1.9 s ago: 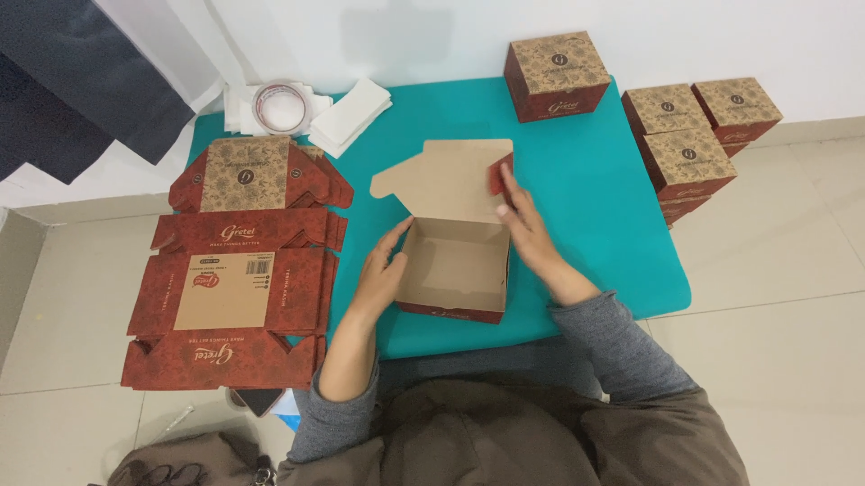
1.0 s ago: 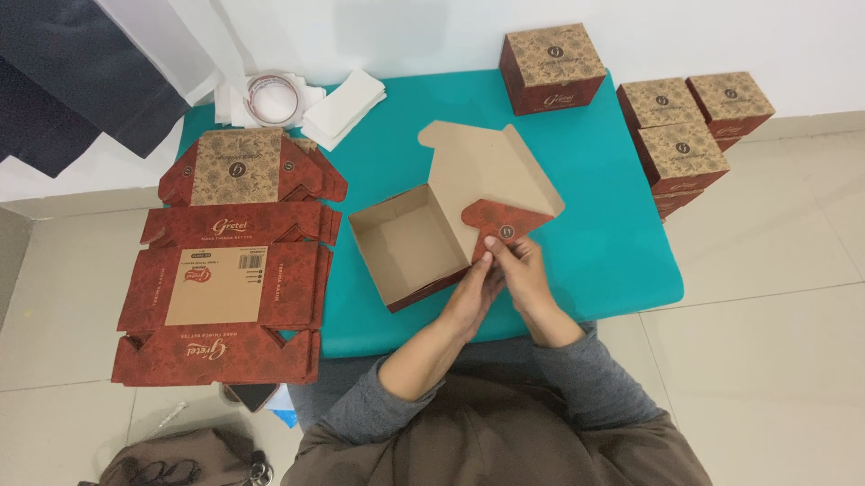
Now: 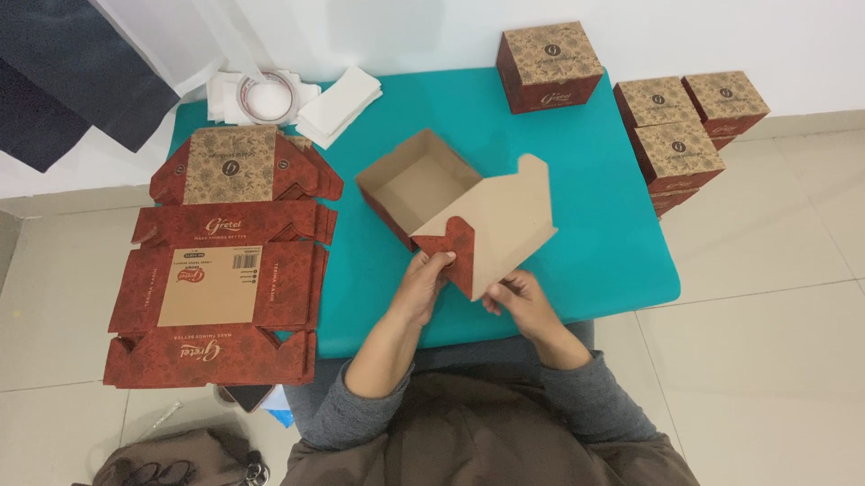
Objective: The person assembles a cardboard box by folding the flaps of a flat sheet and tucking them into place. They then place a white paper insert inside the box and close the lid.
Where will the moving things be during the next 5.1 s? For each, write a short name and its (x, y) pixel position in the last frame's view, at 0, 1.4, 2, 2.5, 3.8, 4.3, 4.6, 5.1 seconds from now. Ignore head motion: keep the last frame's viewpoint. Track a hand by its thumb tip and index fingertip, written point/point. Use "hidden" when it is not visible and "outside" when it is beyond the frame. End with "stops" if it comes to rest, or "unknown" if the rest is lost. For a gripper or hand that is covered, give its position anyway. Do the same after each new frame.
red and tan cardboard box: (453, 213) (453, 205) (449, 207) (449, 217) (497, 216) (469, 214) (464, 213) (458, 195)
left hand: (453, 255)/(455, 243) (440, 273)/(436, 251) (459, 285)/(452, 267) (466, 289)/(459, 272) (471, 319)/(473, 295) (426, 286)/(421, 258) (398, 292)/(401, 259) (317, 126)/(316, 123)
right hand: (486, 286)/(482, 293) (502, 265)/(479, 244) (474, 253)/(503, 230) (483, 266)/(491, 224) (621, 202)/(600, 182) (515, 228)/(523, 181) (508, 222)/(508, 182) (529, 248)/(525, 216)

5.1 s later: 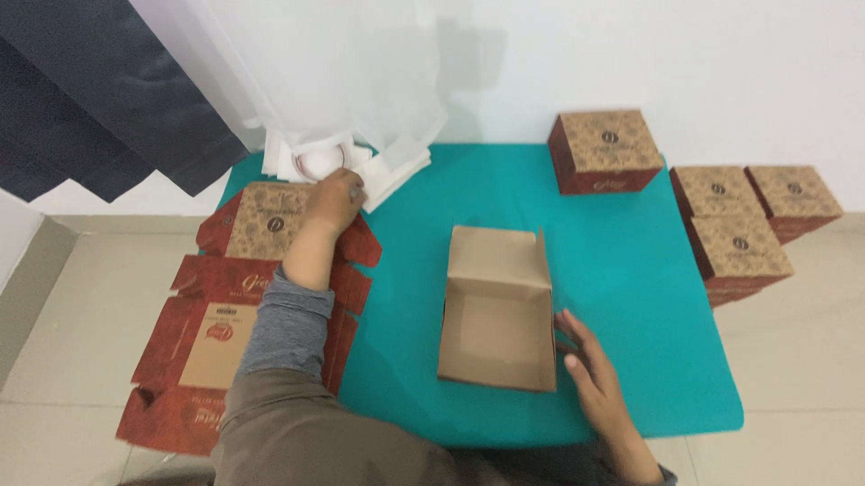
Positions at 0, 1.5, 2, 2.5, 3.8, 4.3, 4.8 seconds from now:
white paper insert: hidden (430, 270) (529, 366) (501, 342) (495, 340) (508, 371) (508, 371)
left hand: (361, 193)/(360, 189) (392, 230)/(381, 235) (452, 329)/(456, 313) (461, 318)/(482, 309) (464, 360)/(450, 360) (455, 309)/(449, 289) (431, 275)/(418, 239)
right hand: (569, 357)/(566, 316) (587, 364)/(597, 323) (559, 365)/(617, 326) (519, 348)/(524, 344) (480, 407)/(522, 368) (545, 331)/(544, 300) (538, 302)/(571, 248)

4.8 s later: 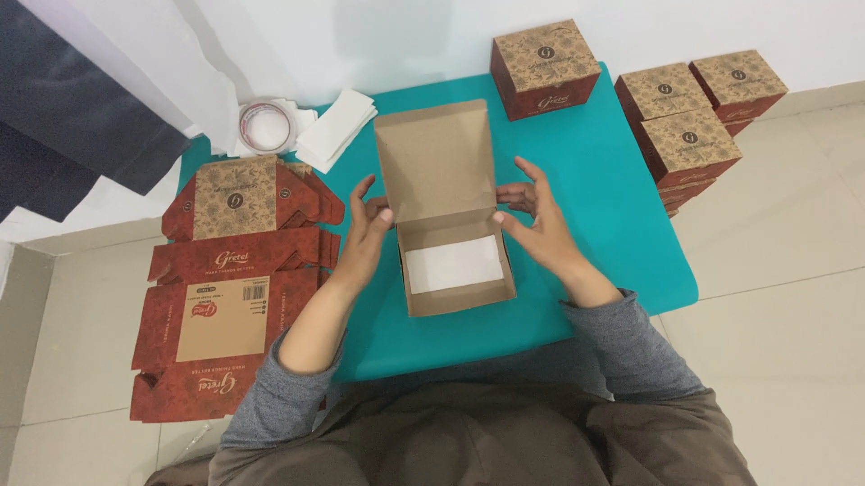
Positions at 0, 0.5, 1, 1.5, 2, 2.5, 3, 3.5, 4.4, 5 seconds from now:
red and tan cardboard box: (446, 223) (455, 262) (462, 250) (462, 246) (461, 257) (461, 255) (453, 260) (443, 259) (429, 256) (429, 257)
left hand: (389, 208)/(373, 180) (392, 246)/(383, 200) (384, 239)/(387, 210) (382, 244)/(382, 217) (385, 261)/(372, 228) (373, 262)/(370, 232) (383, 265)/(379, 231) (386, 284)/(387, 240) (403, 301)/(409, 276) (424, 309)/(428, 289)
right hand: (496, 217)/(519, 161) (500, 242)/(499, 184) (490, 216)/(502, 175) (517, 220)/(503, 194) (500, 258)/(495, 202) (503, 269)/(486, 225) (503, 274)/(487, 227) (503, 279)/(485, 232) (484, 287)/(470, 269) (471, 299)/(454, 285)

